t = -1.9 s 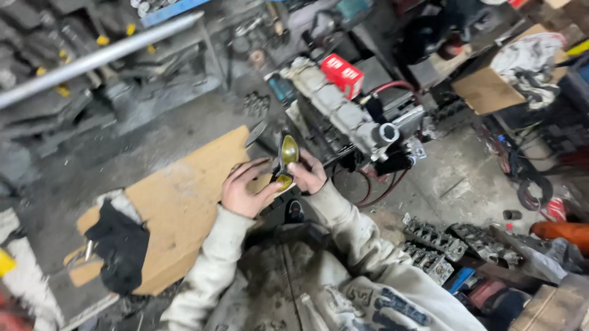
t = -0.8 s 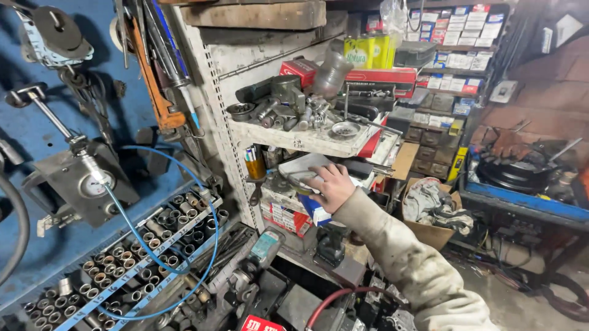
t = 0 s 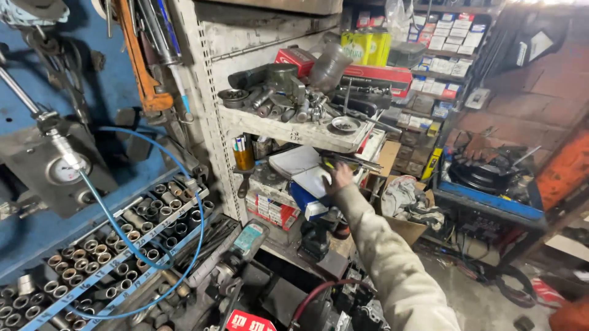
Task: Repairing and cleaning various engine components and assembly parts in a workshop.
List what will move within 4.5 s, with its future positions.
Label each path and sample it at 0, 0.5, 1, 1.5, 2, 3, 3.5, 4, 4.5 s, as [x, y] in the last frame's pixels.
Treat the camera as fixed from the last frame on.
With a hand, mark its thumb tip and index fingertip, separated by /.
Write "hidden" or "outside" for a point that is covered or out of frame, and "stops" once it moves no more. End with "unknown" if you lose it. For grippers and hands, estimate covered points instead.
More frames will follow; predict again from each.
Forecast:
yellow-lens safety glasses: [329, 166] [330, 189] hidden hidden hidden hidden hidden hidden hidden
right hand: [322, 185]/[323, 172] outside outside outside outside outside outside outside outside

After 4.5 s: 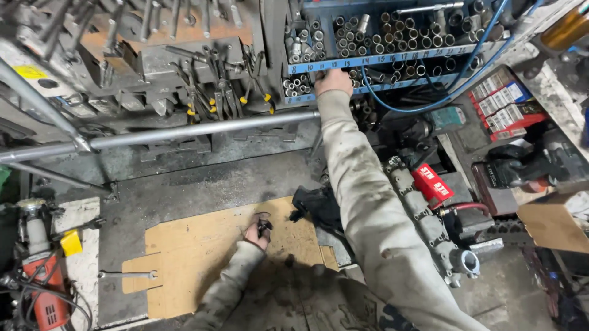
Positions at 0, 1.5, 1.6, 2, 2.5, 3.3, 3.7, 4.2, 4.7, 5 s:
silver combination wrench: [127, 274] [127, 274] [127, 274] [127, 274] [143, 263] [169, 245] [200, 220] [172, 81] [145, 113] [130, 109]
short metal socket adapter: [263, 225] [152, 260] hidden hidden hidden hidden hidden hidden hidden hidden
left hand: [266, 231]/[265, 216] [154, 263]/[146, 251] [128, 268]/[113, 257] [66, 232]/[59, 224] [114, 280]/[108, 263] [158, 239]/[157, 236] [176, 230]/[182, 224] [123, 270]/[124, 264] [136, 277]/[125, 273] [131, 282]/[122, 280]

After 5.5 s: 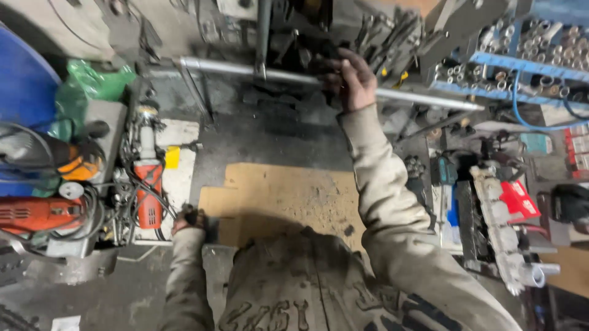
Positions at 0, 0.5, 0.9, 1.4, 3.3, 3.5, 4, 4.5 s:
flattened cardboard sheet: [290, 204] [292, 208] [289, 213] [309, 245] [461, 265] [397, 237] [321, 211] [300, 172]
left hand: [203, 212]/[189, 212] [215, 204]/[196, 198] [206, 199]/[188, 191] [217, 227]/[211, 221] [318, 266]/[320, 232] [290, 223]/[283, 201] [233, 236]/[224, 218] [251, 211]/[237, 190]
right hand: [347, 63]/[341, 52] [366, 237]/[388, 232] [370, 255]/[378, 253] [395, 301]/[402, 298] unknown

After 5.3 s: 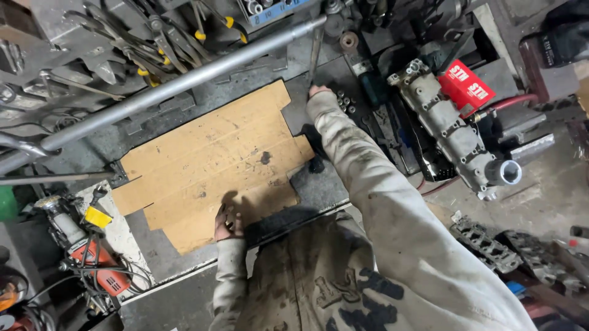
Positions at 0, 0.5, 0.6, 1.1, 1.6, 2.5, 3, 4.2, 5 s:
black and grey rag: [315, 147] [315, 147] [315, 147] [315, 147] [357, 145] [336, 167] stops
steel valve spring: [316, 86] [317, 85] [319, 87] [332, 109] hidden hidden hidden hidden hidden
left hand: [238, 214]/[231, 206] [236, 212]/[229, 205] [233, 214]/[227, 206] [241, 217]/[237, 208] [248, 222]/[241, 212] [256, 232]/[248, 218] [258, 235]/[249, 220] [250, 230]/[247, 218] [248, 226]/[244, 214]
right hand: [314, 94]/[316, 91] [315, 95]/[316, 87] [315, 99]/[316, 93] [326, 120]/[329, 114] [338, 150]/[343, 145] [371, 136]/[374, 122] [359, 123]/[358, 114] [348, 112]/[355, 96] [341, 115]/[342, 99]

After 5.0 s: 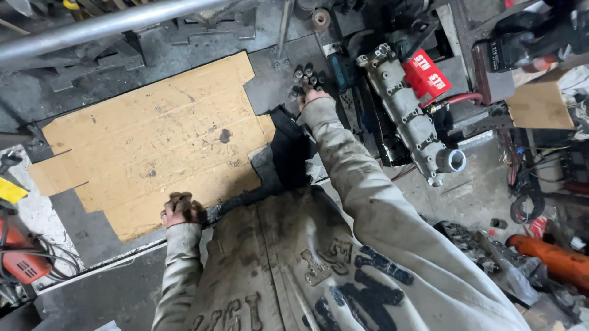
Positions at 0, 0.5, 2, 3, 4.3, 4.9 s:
left hand: [195, 208]/[191, 196] [193, 208]/[189, 197] [190, 205]/[185, 195] [190, 206]/[184, 197] [187, 203]/[184, 198] [124, 232]/[93, 230]
right hand: [301, 98]/[303, 81] [295, 94]/[298, 72] [303, 75]/[312, 58] [309, 81]/[325, 53] [295, 101]/[310, 80] [290, 170]/[306, 144]

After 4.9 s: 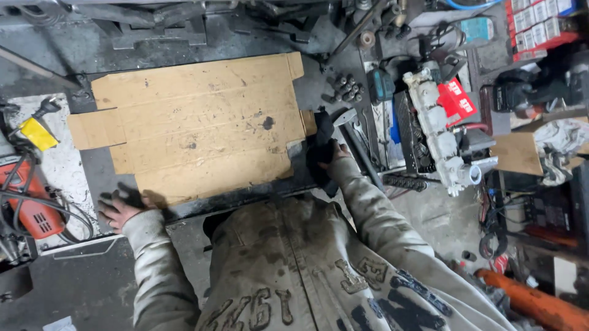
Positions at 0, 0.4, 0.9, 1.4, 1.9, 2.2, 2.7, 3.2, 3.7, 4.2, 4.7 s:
black and grey rag: [322, 152] [352, 149] [363, 160] [363, 160] [363, 160] [363, 160] hidden hidden hidden hidden hidden
flattened cardboard sheet: [198, 127] [198, 127] [198, 127] [217, 136] [237, 139] stops
left hand: [147, 198]/[118, 191] [131, 193]/[101, 186] [146, 185]/[112, 169] [154, 194]/[132, 186] [190, 220]/[168, 212] [172, 270]/[154, 266] outside outside outside outside outside
right hand: [318, 164]/[335, 143] [358, 154]/[366, 141] [318, 172]/[328, 159] [291, 166]/[294, 161] [298, 172]/[309, 163] [247, 192]/[257, 188] outside outside outside outside outside

